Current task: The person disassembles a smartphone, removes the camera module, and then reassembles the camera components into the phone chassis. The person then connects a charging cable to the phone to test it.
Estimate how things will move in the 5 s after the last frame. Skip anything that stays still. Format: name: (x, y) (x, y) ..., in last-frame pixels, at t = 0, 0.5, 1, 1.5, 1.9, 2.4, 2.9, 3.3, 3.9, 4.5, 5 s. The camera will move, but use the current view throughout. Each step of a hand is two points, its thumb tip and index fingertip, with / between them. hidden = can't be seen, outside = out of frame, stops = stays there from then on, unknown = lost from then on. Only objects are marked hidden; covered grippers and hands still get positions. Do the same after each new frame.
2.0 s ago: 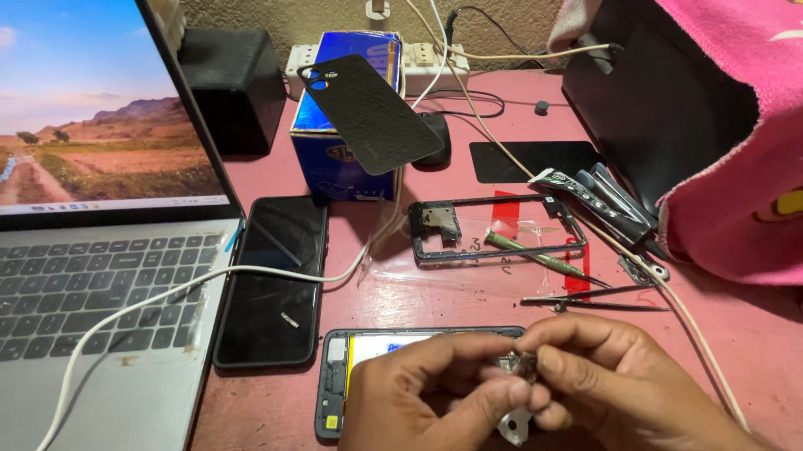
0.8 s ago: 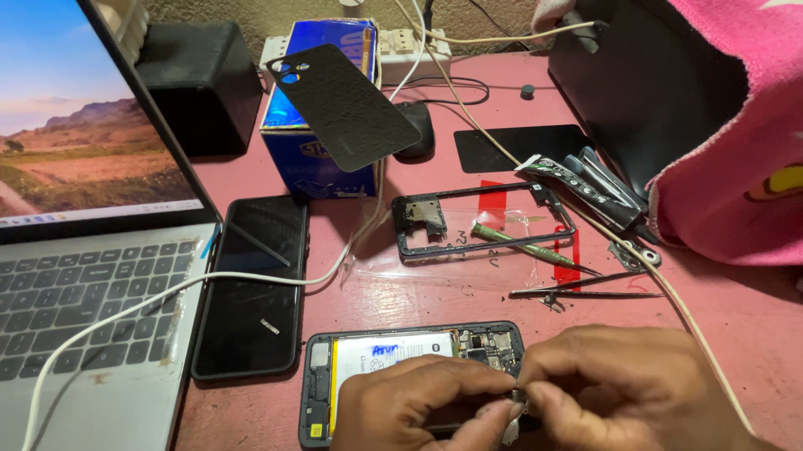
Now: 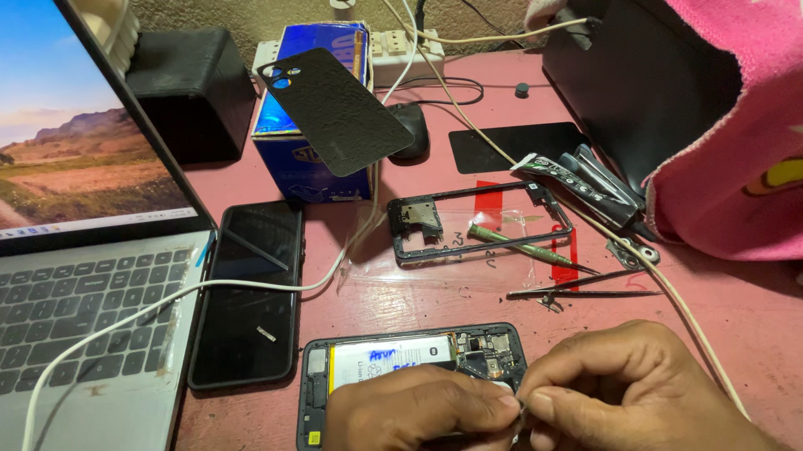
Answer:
small black camera module: (516, 400) (516, 404) (514, 391) (504, 386) (514, 399) (520, 417) (525, 436) (517, 402) (504, 392) (492, 384) (503, 402)
silver camera lens cover plate: (512, 420) (510, 431) (507, 417) (507, 422) (509, 432) (509, 437) (508, 434) (506, 432) (489, 415) (491, 420) (495, 430)
left hand: (508, 431)/(501, 410) (500, 422)/(496, 400) (499, 417)/(493, 346) (487, 391)/(421, 277) (498, 407)/(440, 280) (495, 412)/(442, 281) (496, 424)/(445, 293) (502, 417)/(443, 290) (454, 369)/(412, 302) (467, 381)/(419, 310) (478, 404)/(429, 319)
right hand: (542, 406)/(528, 402) (534, 402)/(524, 399) (537, 407)/(529, 386) (543, 402)/(533, 377) (550, 430)/(523, 383) (554, 434)/(538, 395) (550, 450)/(540, 422) (536, 419)/(514, 390) (565, 333)/(563, 331) (514, 409)/(499, 352) (524, 422)/(505, 396)

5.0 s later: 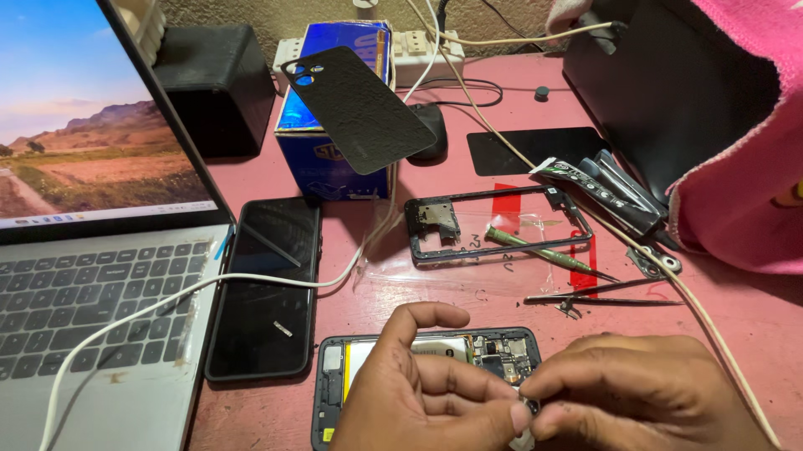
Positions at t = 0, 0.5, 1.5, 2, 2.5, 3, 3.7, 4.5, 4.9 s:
small black camera module: (531, 406) (532, 380) (533, 338) (530, 332) (546, 333) (576, 331) (558, 347) (534, 368) (532, 365)
silver camera lens cover plate: (522, 433) (528, 424) (511, 411) (511, 411) hidden hidden hidden hidden hidden
left hand: (508, 407)/(453, 320) (516, 411)/(456, 289) (470, 389)/(478, 351) (516, 441)/(499, 342) (479, 365)/(472, 327) (480, 357)/(461, 377) (485, 376)/(492, 341) (521, 383)/(495, 341) (513, 383)/(495, 335)
right hand: (552, 427)/(532, 400) (560, 423)/(536, 390) (554, 355)/(542, 327) (548, 333)/(529, 310) (569, 344)/(556, 322) (583, 341)/(584, 316) (557, 386)/(531, 361) (559, 379)/(549, 366) (561, 378)/(545, 362)

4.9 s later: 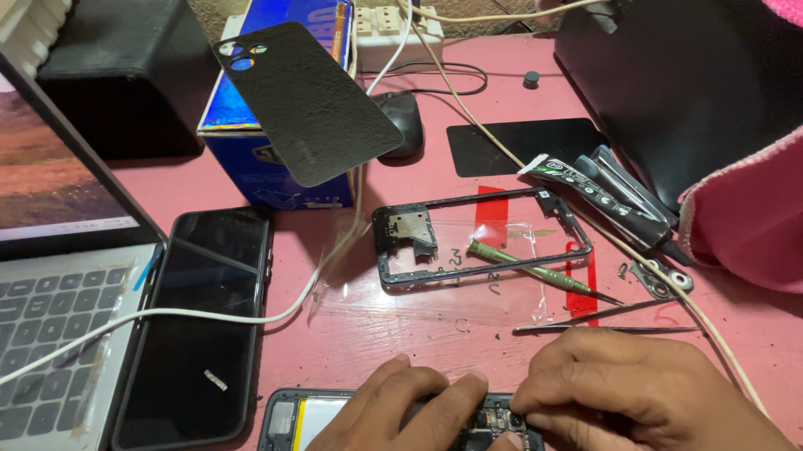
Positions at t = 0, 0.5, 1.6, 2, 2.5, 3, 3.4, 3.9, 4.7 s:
left hand: (492, 439)/(473, 378) (498, 436)/(475, 378) outside/(502, 445) outside/(482, 395) outside/(506, 450) outside/(499, 446) outside/(511, 443) outside/(519, 445) outside/(522, 440)
right hand: (549, 435)/(531, 413) outside/(540, 447) (548, 431)/(535, 406) (547, 450)/(534, 419) (540, 430)/(518, 408) (548, 436)/(524, 420) (531, 441)/(511, 415) (538, 429)/(505, 390) (542, 425)/(519, 403)

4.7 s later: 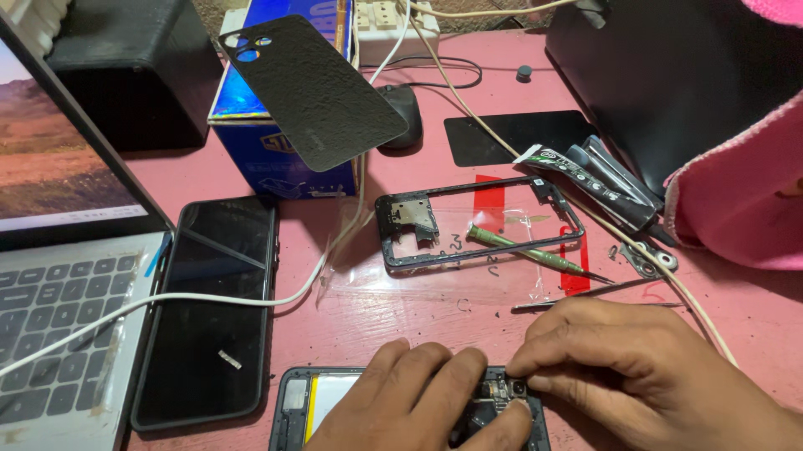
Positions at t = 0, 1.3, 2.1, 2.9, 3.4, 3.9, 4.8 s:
silver camera lens cover plate: hidden hidden hidden hidden hidden (538, 410) (559, 333)
left hand: (502, 447)/(523, 408) outside/(511, 429) outside/(512, 429) outside/(496, 415) (455, 440)/(469, 401) (445, 437)/(465, 398) (451, 434)/(468, 395)
right hand: (541, 395)/(519, 375) (547, 403)/(526, 387) (548, 403)/(530, 371) (540, 408)/(526, 385) (539, 403)/(528, 383) (563, 397)/(562, 379) (580, 329)/(579, 306)

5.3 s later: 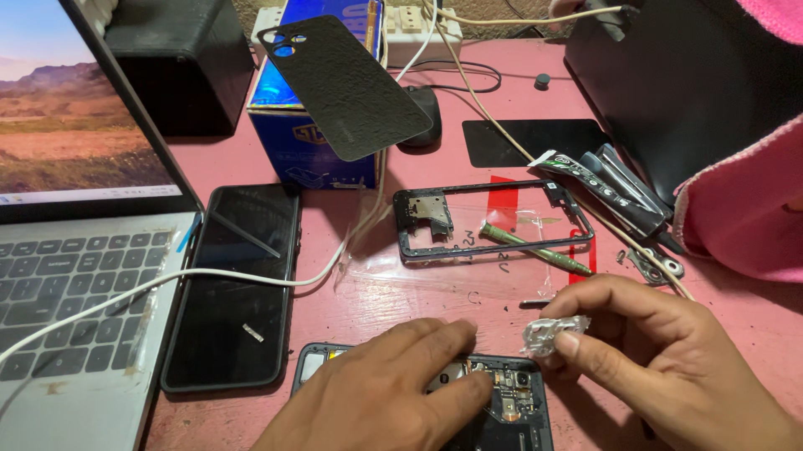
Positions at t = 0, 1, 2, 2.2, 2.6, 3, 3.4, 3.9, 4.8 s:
silver camera lens cover plate: (555, 336) (528, 340) (485, 368) (487, 366) (513, 379) (507, 390) (507, 389) (517, 389) (526, 384)
left hand: (454, 419)/(472, 384) (447, 413)/(474, 380) (460, 387)/(480, 347) (465, 379)/(475, 363) (449, 387)/(462, 322) (440, 400)/(451, 379) (468, 433)/(486, 398) (465, 433)/(482, 400) (493, 422)/(523, 381)
right hand: (569, 349)/(556, 321) (563, 360)/(544, 323) (597, 320)/(602, 248) (561, 377)/(559, 303) (559, 406)/(549, 343) (549, 417)/(535, 376) (547, 417)/(531, 371) (567, 393)/(547, 373) (551, 395)/(547, 379)

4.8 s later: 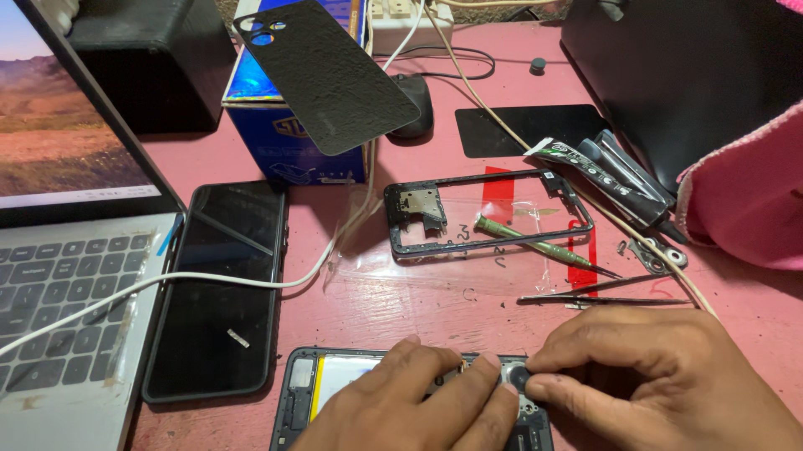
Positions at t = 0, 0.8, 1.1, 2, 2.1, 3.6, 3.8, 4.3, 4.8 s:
left hand: (484, 426)/(514, 384) (474, 439)/(512, 384) (484, 443)/(515, 388) (489, 436)/(518, 384) (492, 438)/(517, 387) (497, 437)/(511, 397) (507, 434)/(523, 394) (500, 429)/(505, 398) (481, 447)/(510, 390)
right hand: (546, 393)/(542, 376) (579, 393)/(546, 384) (567, 382)/(541, 377) (572, 422)/(546, 382) (571, 397)/(542, 374) (544, 386)/(530, 375) stops

